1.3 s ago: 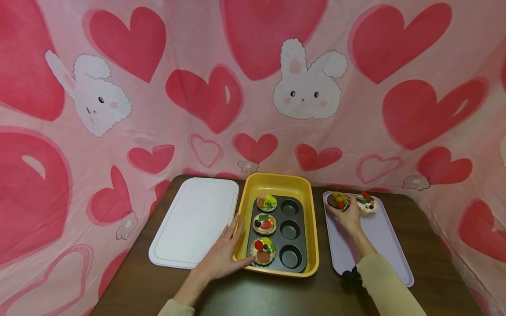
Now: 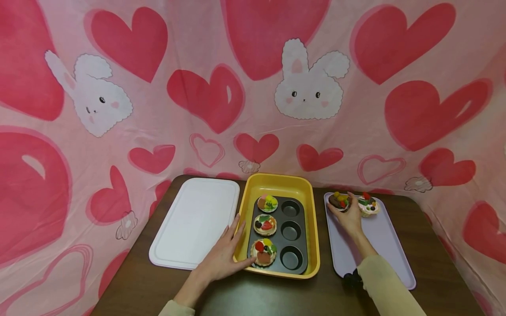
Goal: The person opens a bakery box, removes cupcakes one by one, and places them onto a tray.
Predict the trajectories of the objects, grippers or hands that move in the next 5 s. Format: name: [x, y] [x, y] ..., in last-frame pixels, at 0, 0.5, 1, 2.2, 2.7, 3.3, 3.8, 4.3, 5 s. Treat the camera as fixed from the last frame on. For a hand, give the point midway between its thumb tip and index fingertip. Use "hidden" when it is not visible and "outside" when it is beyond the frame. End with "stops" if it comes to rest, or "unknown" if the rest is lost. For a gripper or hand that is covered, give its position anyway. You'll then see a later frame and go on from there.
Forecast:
right hand: [341, 201] [338, 196] [328, 193] [282, 200] [273, 203] [266, 202] [263, 200] [263, 201] [261, 205]

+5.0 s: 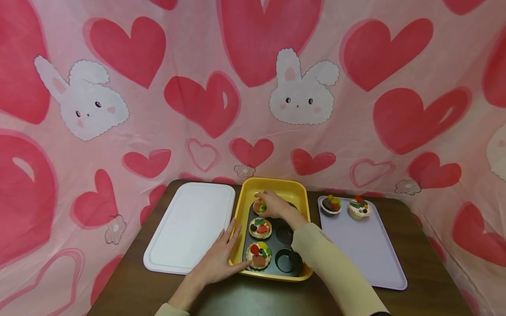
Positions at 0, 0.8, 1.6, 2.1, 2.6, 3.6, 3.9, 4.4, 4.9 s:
cupcake with yellow and green topping: [260, 207] [261, 207] [265, 200] [268, 197] [273, 196] [288, 195] [293, 197] [302, 201] [313, 206]
right hand: [256, 209] [259, 210] [261, 201] [264, 199] [270, 197] [289, 195] [294, 197] [303, 200] [314, 205]

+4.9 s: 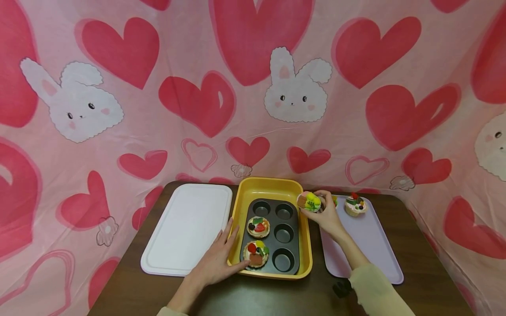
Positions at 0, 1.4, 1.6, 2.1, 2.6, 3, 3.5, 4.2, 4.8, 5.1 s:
cupcake with yellow and green topping: [309, 203] [345, 217] [350, 219] [360, 221] [362, 223] stops
right hand: [311, 203] [347, 218] [352, 220] [362, 222] [365, 224] [365, 225] [367, 225] [368, 227] [371, 223] [358, 218]

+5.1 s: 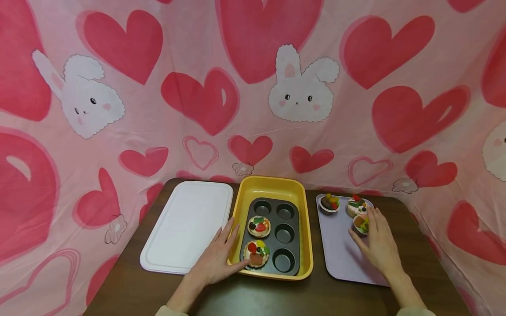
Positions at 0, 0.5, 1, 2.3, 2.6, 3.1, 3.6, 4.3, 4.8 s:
right hand: [360, 220] [320, 224] [286, 228] [254, 225] [254, 225] [255, 226] [256, 227] stops

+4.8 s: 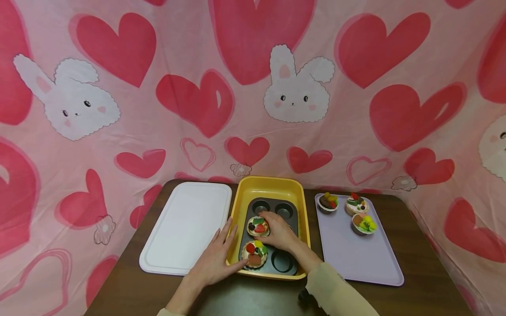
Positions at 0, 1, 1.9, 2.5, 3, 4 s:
cream cupcake with strawberry, dark berry and leaf: [258, 227] [262, 223] [266, 216] [265, 213] [266, 210] [278, 206]
right hand: [257, 229] [259, 226] [263, 219] [264, 216] [268, 212] [280, 208]

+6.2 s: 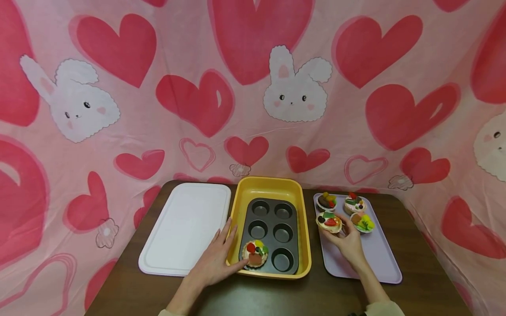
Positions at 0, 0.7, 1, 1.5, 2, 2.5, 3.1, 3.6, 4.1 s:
right hand: [331, 225] [335, 228] [335, 228] [335, 229] [336, 231] [339, 231] [341, 236] [331, 237] [309, 238]

